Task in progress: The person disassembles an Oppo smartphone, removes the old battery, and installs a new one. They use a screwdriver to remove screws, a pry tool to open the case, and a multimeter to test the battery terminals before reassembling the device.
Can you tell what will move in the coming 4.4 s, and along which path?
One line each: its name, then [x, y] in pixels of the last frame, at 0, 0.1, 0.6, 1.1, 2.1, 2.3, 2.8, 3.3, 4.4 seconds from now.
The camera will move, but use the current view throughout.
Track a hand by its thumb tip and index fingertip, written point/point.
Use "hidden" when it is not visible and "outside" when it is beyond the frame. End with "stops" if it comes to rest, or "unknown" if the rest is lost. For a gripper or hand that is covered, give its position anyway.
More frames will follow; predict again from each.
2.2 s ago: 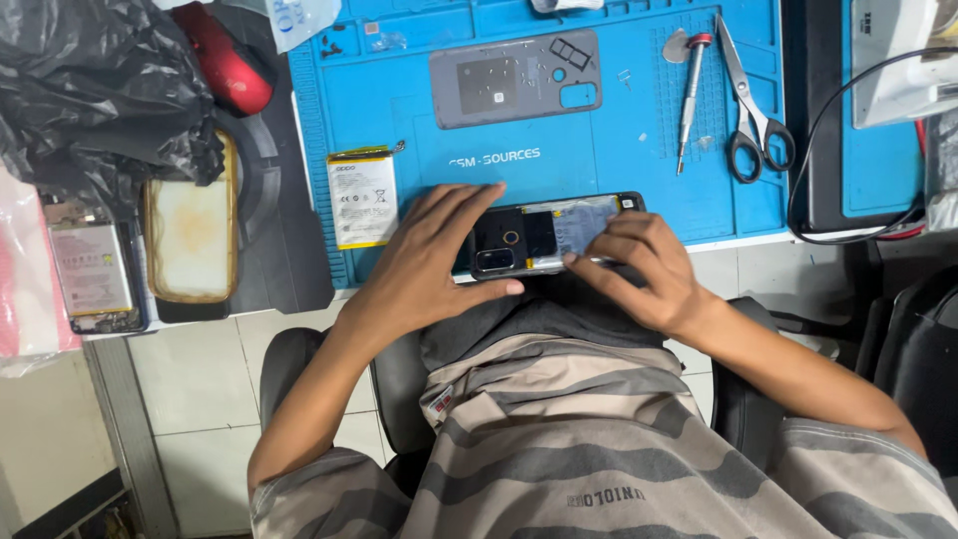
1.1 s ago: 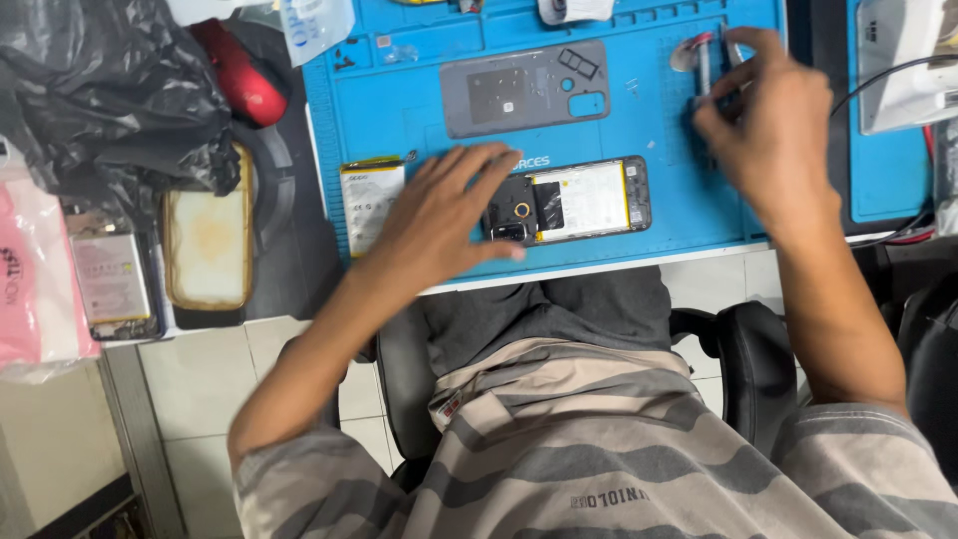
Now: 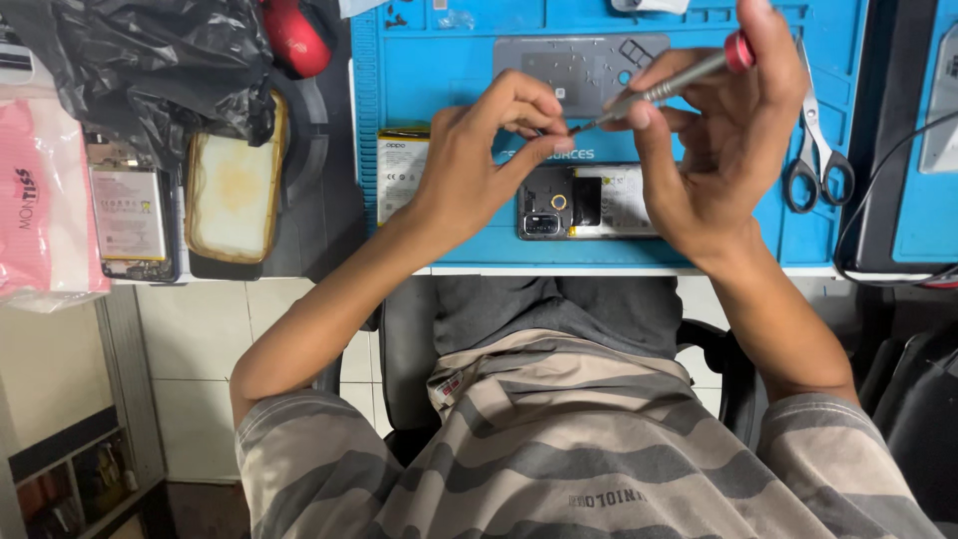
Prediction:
silver screwdriver with red cap: [665, 90] [665, 61] outside outside outside [567, 5] outside outside [465, 21]
left hand: [568, 146]/[548, 107] [565, 127]/[544, 89] outside outside [510, 19]/outside outside outside [545, 41]/outside [472, 95]/[473, 74]
right hand: [639, 99]/[753, 12] [635, 80]/outside outside outside [572, 32]/outside [555, 58]/outside [587, 41]/outside outside [483, 51]/outside

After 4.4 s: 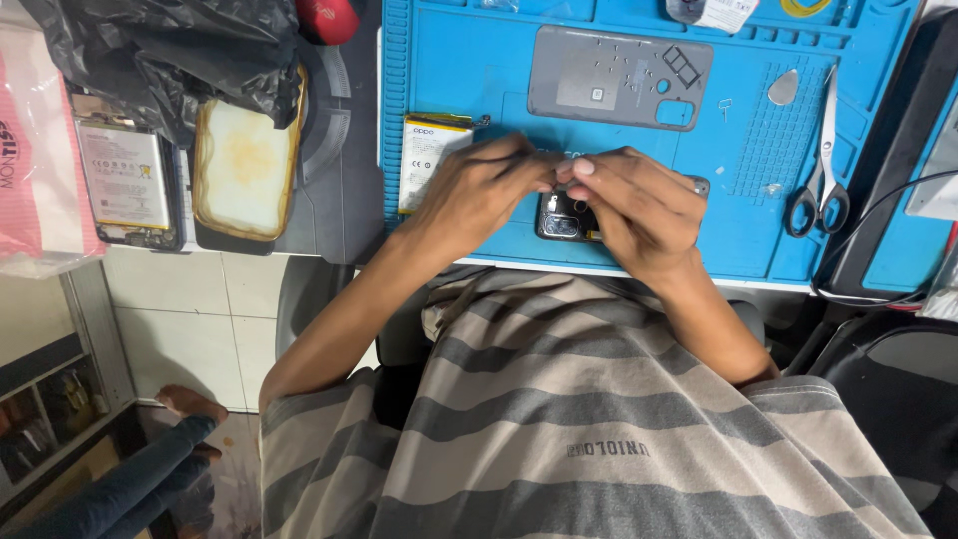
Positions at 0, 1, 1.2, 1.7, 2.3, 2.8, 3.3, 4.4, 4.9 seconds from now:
silver screwdriver with red cap: [570, 177] [596, 199] [599, 206] [706, 160] [664, 168] [629, 161] [596, 157] [595, 152] [583, 172]
left hand: [544, 184]/[547, 168] [611, 89]/[608, 69] [613, 86]/[618, 59] [606, 112]/[604, 83] [594, 167]/[583, 146] [588, 170]/[584, 145] [569, 162]/[564, 146] [563, 149]/[565, 131] [565, 88]/[569, 78]
right hand: [571, 180]/[578, 160] [582, 213]/[588, 196] [581, 222]/[601, 200] [726, 160]/[764, 139] [691, 165]/[728, 140] [644, 149]/[656, 132] [617, 144]/[614, 129] [601, 144]/[610, 132] [565, 198]/[584, 151]

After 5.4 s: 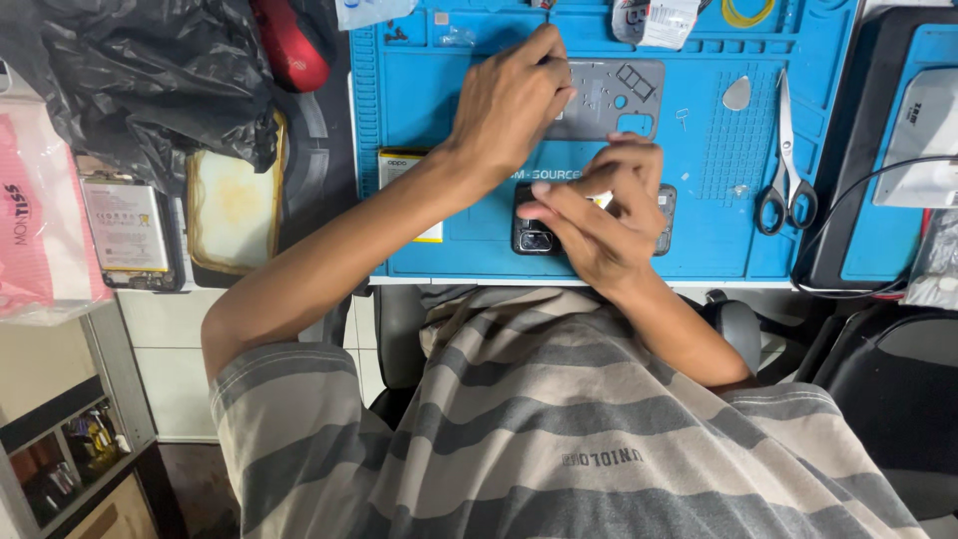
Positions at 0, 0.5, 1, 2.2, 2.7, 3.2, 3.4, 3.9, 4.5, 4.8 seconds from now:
silver screwdriver with red cap: [539, 199] [554, 190] [530, 202] [604, 213] [622, 216] [619, 225] [607, 226] [587, 234] [584, 237] [581, 248]
left hand: [569, 93]/[554, 91] [547, 128]/[540, 114] [511, 189]/[501, 168] [555, 220]/[551, 206] [568, 227]/[563, 207] [572, 232]/[576, 204] [572, 237]/[580, 201] [567, 242]/[580, 187] [553, 197]/[560, 182] [565, 139]/[558, 133]
right hand: [515, 214]/[533, 184] [534, 208]/[556, 173] [515, 217]/[529, 182] [610, 202]/[636, 175] [637, 210]/[666, 180] [625, 214]/[649, 195] [616, 208]/[625, 192] [588, 232]/[594, 215] [585, 233]/[590, 222] [579, 255]/[579, 241]

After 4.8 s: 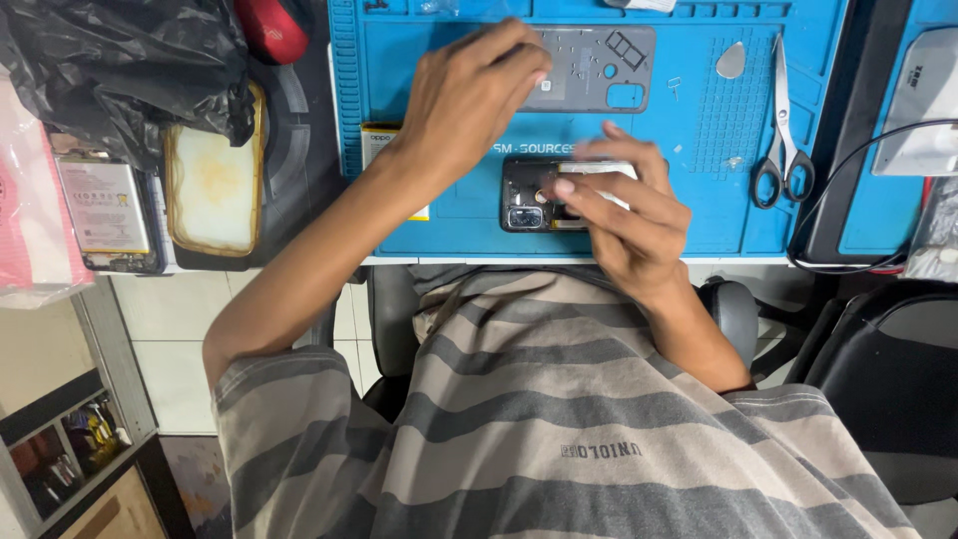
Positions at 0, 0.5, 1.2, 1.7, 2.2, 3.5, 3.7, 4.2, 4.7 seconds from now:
silver screwdriver with red cap: [558, 193] [578, 196] [600, 166] [553, 182] [545, 180] [545, 183] [552, 181] [557, 182] [577, 175]
left hand: [542, 79]/[535, 73] [572, 53]/[560, 49] [539, 179]/[540, 144] [519, 192]/[522, 157] [515, 198]/[518, 156] [514, 199]/[522, 138] [513, 198]/[522, 134] [515, 202]/[520, 135] [520, 195]/[523, 126]
right hand: [558, 201]/[556, 184] [556, 212]/[571, 187] [616, 168]/[650, 134] [564, 169]/[574, 150] [549, 168]/[560, 145] [554, 167]/[569, 146] [558, 171]/[578, 143] [566, 180]/[587, 145] [596, 175]/[630, 142]

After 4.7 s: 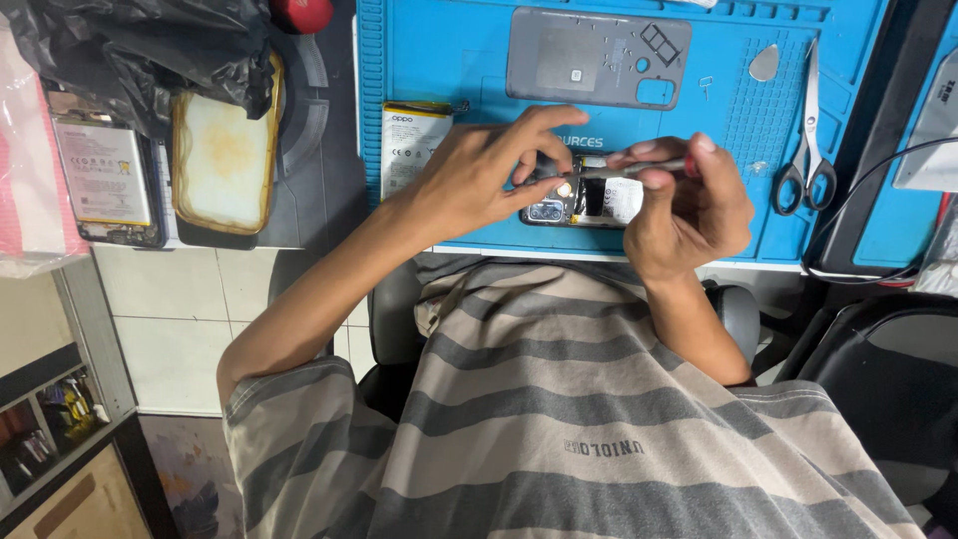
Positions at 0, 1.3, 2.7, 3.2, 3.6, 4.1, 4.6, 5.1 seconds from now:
silver screwdriver with red cap: [632, 169] [697, 172] [716, 182] [706, 186] [675, 197] [592, 180] [578, 179] [577, 209]
left hand: [560, 187]/[577, 114] [584, 181]/[594, 164] [578, 173]/[592, 170] [577, 185]/[587, 178] [574, 186]/[583, 171] [514, 150]/[524, 128] [499, 119]/[509, 106] [603, 79]/[610, 67]
right hand: [651, 171]/[696, 138] [735, 180]/[810, 150] [749, 195]/[829, 172] [737, 199]/[814, 173] [690, 217]/[771, 196] [583, 176]/[602, 155] [572, 179]/[589, 157] [556, 222]/[575, 193]

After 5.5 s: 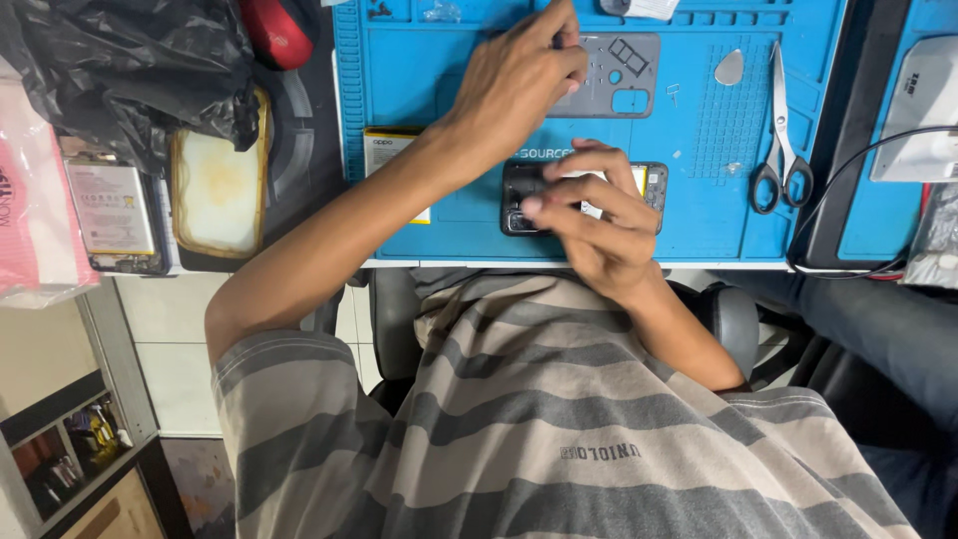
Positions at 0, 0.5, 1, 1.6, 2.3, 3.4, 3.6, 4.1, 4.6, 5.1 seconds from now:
silver screwdriver with red cap: [533, 210] [560, 189] [570, 182] [521, 200] [500, 206] [479, 208] stops
left hand: [570, 84]/[565, 80] [528, 94]/[525, 86] [504, 187]/[496, 144] [488, 207]/[484, 171] [475, 215]/[466, 186] [476, 219]/[472, 185] [472, 218]/[472, 172] [473, 220]/[471, 178] [474, 224]/[469, 194] [470, 219]/[472, 191]
right hand: [531, 211]/[524, 204] [570, 193]/[557, 176] [588, 190]/[618, 159] [538, 192]/[549, 165] [514, 196]/[523, 179] [489, 195]/[485, 185] [495, 189]/[494, 182] [499, 194]/[501, 184] [489, 202]/[476, 201] [481, 206]/[473, 201]

